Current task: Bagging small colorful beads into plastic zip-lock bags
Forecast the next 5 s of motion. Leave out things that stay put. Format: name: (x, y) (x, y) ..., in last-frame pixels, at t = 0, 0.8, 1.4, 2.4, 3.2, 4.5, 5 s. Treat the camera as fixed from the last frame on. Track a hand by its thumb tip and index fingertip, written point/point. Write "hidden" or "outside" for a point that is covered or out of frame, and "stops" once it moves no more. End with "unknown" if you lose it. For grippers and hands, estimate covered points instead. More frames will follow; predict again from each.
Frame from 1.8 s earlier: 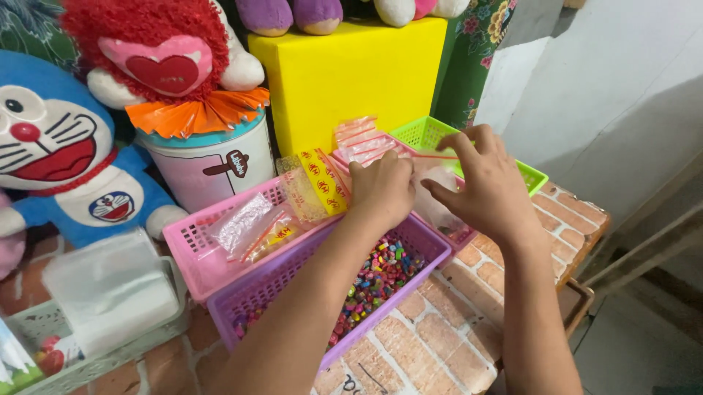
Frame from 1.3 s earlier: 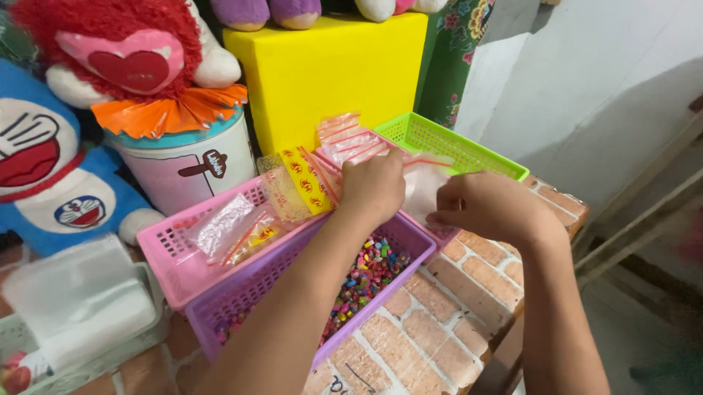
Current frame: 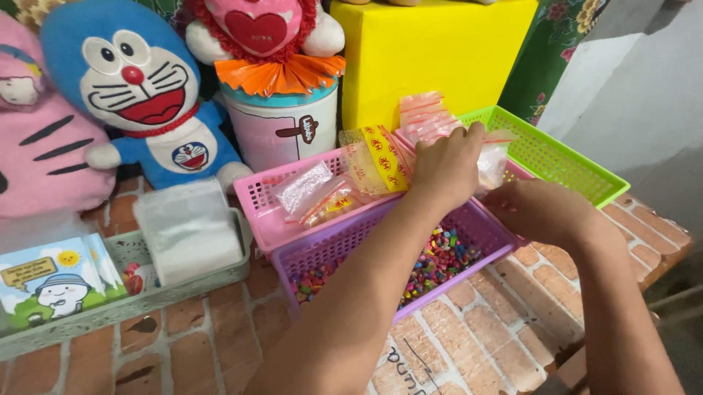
small clear zip-lock bag: hidden hidden (359, 184) (336, 188) (339, 182) (330, 175) (331, 185)
bunch of clear zip-lock bags with red seals: (488, 160) (484, 161) (467, 166) stops
left hand: (469, 167)/(480, 133) (468, 152)/(464, 130) (356, 177)/(359, 160) (333, 211)/(333, 201) (345, 190)/(344, 180) (312, 174)/(312, 178) (332, 186)/(325, 182)
right hand: (498, 215)/(496, 229) (489, 207)/(493, 223) (377, 207)/(381, 198) (354, 201)/(347, 185) (352, 178)/(350, 168) (349, 179)/(350, 168) (338, 191)/(340, 179)

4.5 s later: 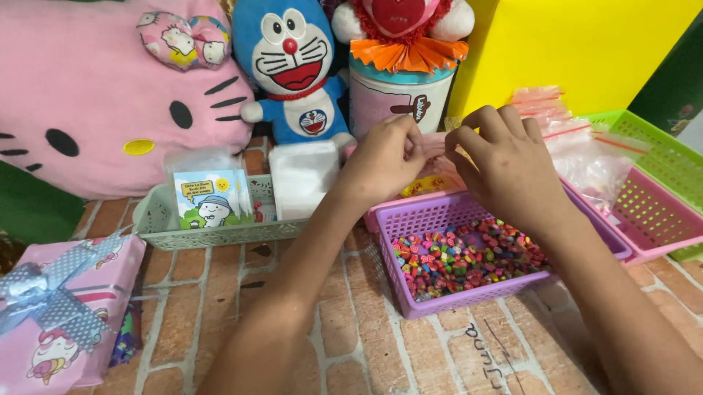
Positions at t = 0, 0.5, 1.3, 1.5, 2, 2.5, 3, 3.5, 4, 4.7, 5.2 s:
small clear zip-lock bag: (434, 151) (434, 160) (442, 140) (437, 151) (441, 154) (437, 166) stops
pinch of colorful beads: hidden hidden hidden hidden hidden hidden hidden hidden (455, 235) (472, 195) (473, 183)
left hand: (416, 148)/(415, 152) (433, 162)/(427, 157) (441, 176)/(446, 116) (446, 178)/(455, 98) (457, 175)/(470, 132) (439, 186)/(452, 158) (440, 187)/(457, 154) (444, 190)/(454, 151) (445, 182)/(453, 154) (441, 187)/(453, 153) (439, 186)/(454, 155)
right hand: (453, 156)/(456, 146) (441, 166)/(445, 154) (452, 156)/(461, 146) (470, 167)/(462, 166) (460, 171)/(449, 172) (493, 219)/(476, 220) (458, 265)/(429, 253) (444, 282)/(439, 263) (464, 246)/(449, 240) (491, 204)/(467, 189) (496, 188)/(472, 174)

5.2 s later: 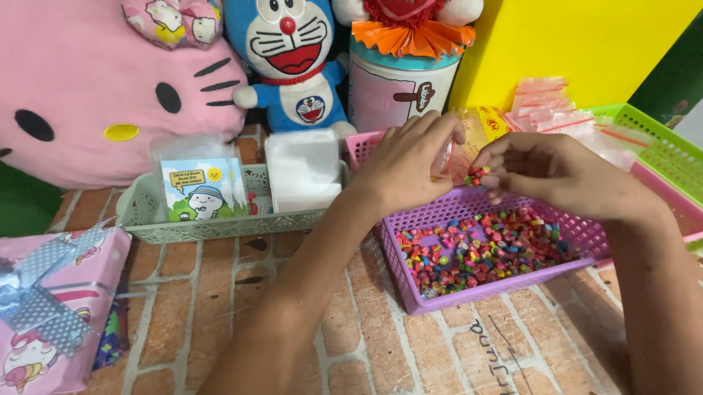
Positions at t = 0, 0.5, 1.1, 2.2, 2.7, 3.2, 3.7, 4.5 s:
pinch of colorful beads: (477, 177) (464, 160) (468, 208) (460, 181) (460, 153) hidden hidden hidden
left hand: (442, 180)/(459, 147) (452, 184)/(461, 145) (444, 181)/(457, 149) (453, 190)/(461, 146) (450, 181)/(463, 141) (448, 183)/(459, 139) stops
right hand: (501, 182)/(476, 167) (482, 170)/(469, 147) (485, 219)/(461, 207) (479, 187)/(461, 180) (473, 161)/(471, 151) (472, 161)/(467, 146) (451, 248)/(441, 246) (455, 247)/(442, 252)

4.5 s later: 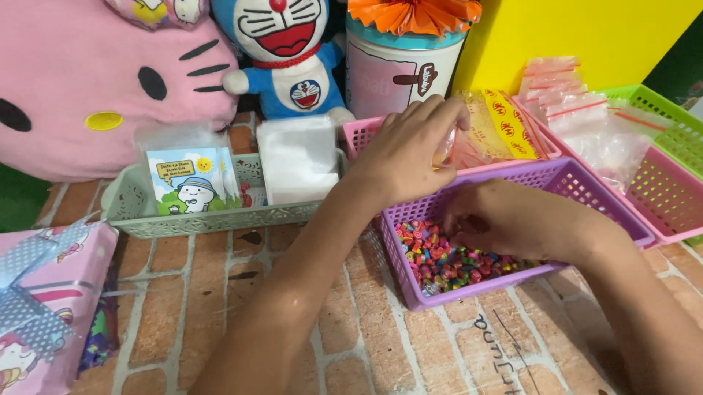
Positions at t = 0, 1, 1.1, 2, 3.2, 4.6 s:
green bead: hidden (468, 160) (488, 146) (483, 145) hidden hidden
right hand: (458, 239)/(444, 244) (486, 172)/(478, 164) (496, 157)/(493, 142) (496, 140)/(490, 147) (448, 237)/(454, 240) (502, 133)/(502, 132)

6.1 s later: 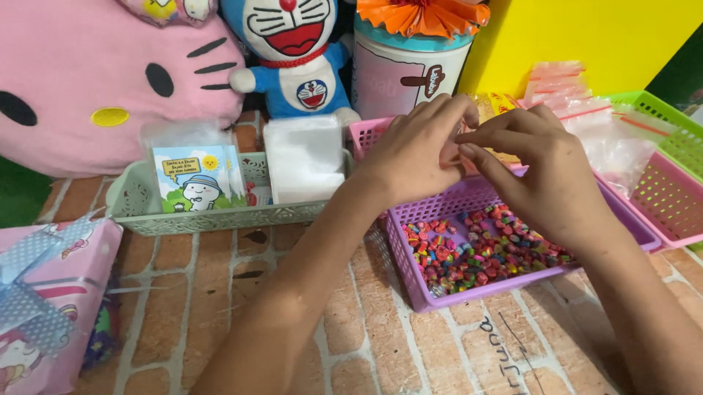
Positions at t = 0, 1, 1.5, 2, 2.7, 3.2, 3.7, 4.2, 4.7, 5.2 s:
pink bead: hidden hidden hidden (478, 164) (460, 157) hidden hidden hidden hidden hidden
dark red bead: hidden hidden hidden hidden hidden hidden hidden hidden (510, 142) (464, 150)
right hand: (466, 154)/(457, 141) (471, 243)/(451, 247) (481, 230)/(464, 225) (492, 176)/(481, 161) (477, 164)/(465, 153) (493, 215)/(473, 213) (458, 236)/(453, 239) (454, 233)/(463, 230) (523, 150)/(525, 149) (478, 161)/(476, 153)

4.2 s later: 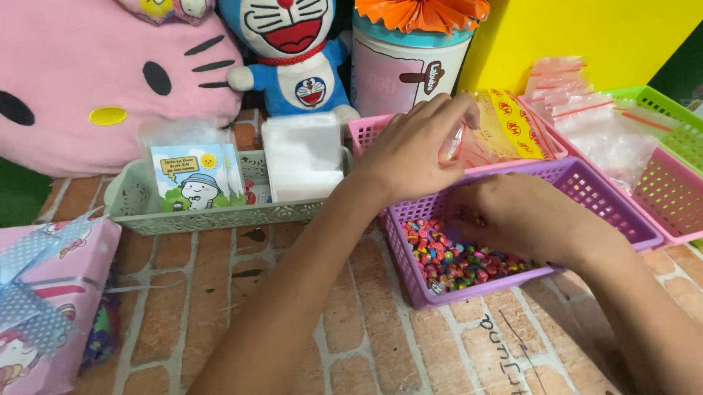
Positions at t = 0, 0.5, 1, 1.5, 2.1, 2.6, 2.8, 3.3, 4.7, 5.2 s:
small clear zip-lock bag: (451, 144) (452, 144) (451, 146) (449, 145) (445, 126) (434, 113) (433, 115) (430, 117) (434, 121) (449, 134)
dark red bead: hidden (509, 139) (463, 147) hidden hidden hidden hidden hidden hidden hidden
silvery bead: hidden hidden hidden hidden hidden hidden hidden hidden (533, 213) (453, 118)
left hand: (450, 167)/(473, 132) (454, 172)/(474, 135) (461, 169)/(473, 133) (451, 167)/(472, 132) (461, 146)/(461, 111) (461, 121)/(448, 93) (462, 125)/(450, 93) (447, 131)/(451, 97) (456, 135)/(456, 99) (459, 157)/(467, 105)
right hand: (453, 231)/(462, 228) (523, 147)/(524, 146) (477, 158)/(475, 151) (504, 139)/(494, 138) (550, 193)/(575, 209) (548, 206)/(566, 215) (577, 225)/(615, 244) (594, 245)/(631, 248) (554, 210)/(540, 214) (464, 122)/(464, 127)

